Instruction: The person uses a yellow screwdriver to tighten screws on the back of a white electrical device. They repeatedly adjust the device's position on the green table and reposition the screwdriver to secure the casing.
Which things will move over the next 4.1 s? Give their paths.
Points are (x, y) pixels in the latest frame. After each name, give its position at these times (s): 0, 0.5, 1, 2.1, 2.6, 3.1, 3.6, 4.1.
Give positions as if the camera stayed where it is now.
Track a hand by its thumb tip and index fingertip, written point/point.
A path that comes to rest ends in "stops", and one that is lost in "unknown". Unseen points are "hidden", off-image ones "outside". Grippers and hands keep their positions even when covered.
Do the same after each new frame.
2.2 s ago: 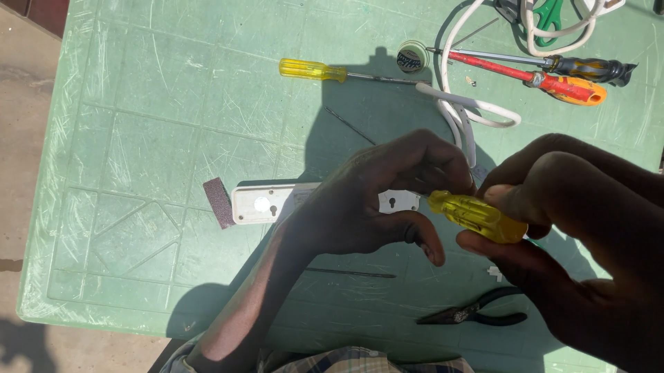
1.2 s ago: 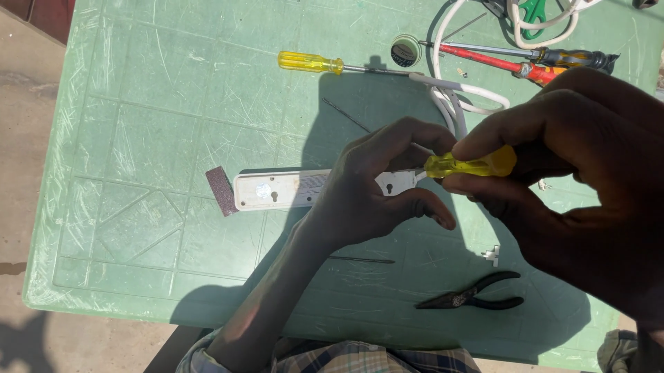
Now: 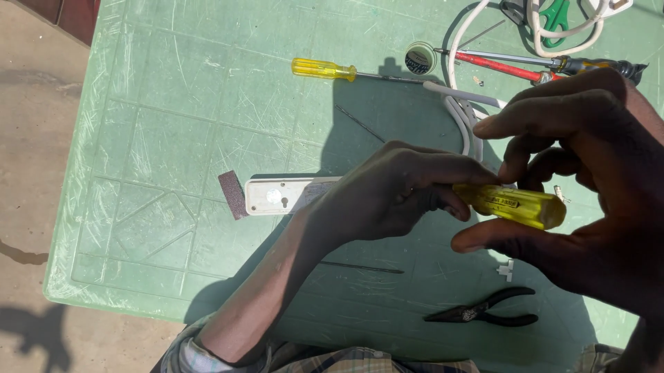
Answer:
white power strip: (332, 195) (343, 202) (348, 211) (351, 220) (351, 201) (390, 221) (389, 205) (384, 188)
yellow-handled screwdriver: (475, 196) (461, 207) (454, 208) (483, 213) (492, 213) (505, 211) (519, 209) (547, 168)
left hand: (458, 192)/(492, 187) (447, 204)/(465, 214) (404, 232)/(406, 197) (425, 235)/(429, 190) (419, 202)/(431, 193) (438, 247)/(472, 168) (446, 225)/(467, 163) (418, 215)/(473, 170)
right hand: (463, 251)/(492, 125) (473, 232)/(454, 217) (455, 212)/(470, 197) (500, 205)/(499, 215) (531, 231)/(461, 205) unknown

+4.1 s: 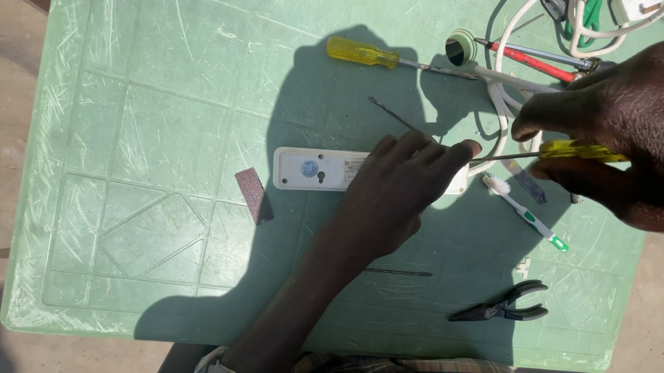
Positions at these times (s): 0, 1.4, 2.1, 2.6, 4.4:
white power strip: (368, 172) (344, 169) (377, 165) (365, 160) (372, 157)
yellow-handled screwdriver: (542, 152) (483, 158) (514, 270) (503, 263) (464, 215)
left hand: (404, 202)/(470, 154) (396, 203)/(433, 148) (410, 192)/(443, 135) (315, 190)/(312, 123) (342, 213)/(349, 203)
right hand: (529, 175)/(533, 149) (484, 142)/(478, 162) (476, 273)/(471, 251) (453, 269)/(456, 243) (559, 185)/(566, 180)

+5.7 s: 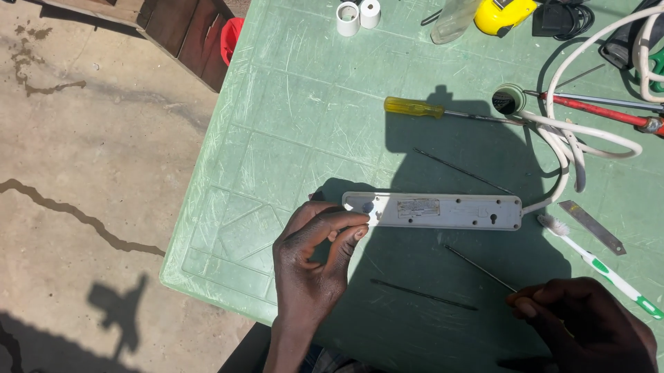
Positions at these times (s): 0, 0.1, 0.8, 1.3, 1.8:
left hand: (362, 229)/(367, 218) (354, 210)/(363, 205) (355, 215)/(379, 195) (351, 216)/(385, 197) (374, 197)/(385, 197)
right hand: (518, 305)/(531, 305) (529, 303)/(543, 306) (564, 322)/(580, 315) (567, 330)/(587, 324) (574, 325)/(590, 322)

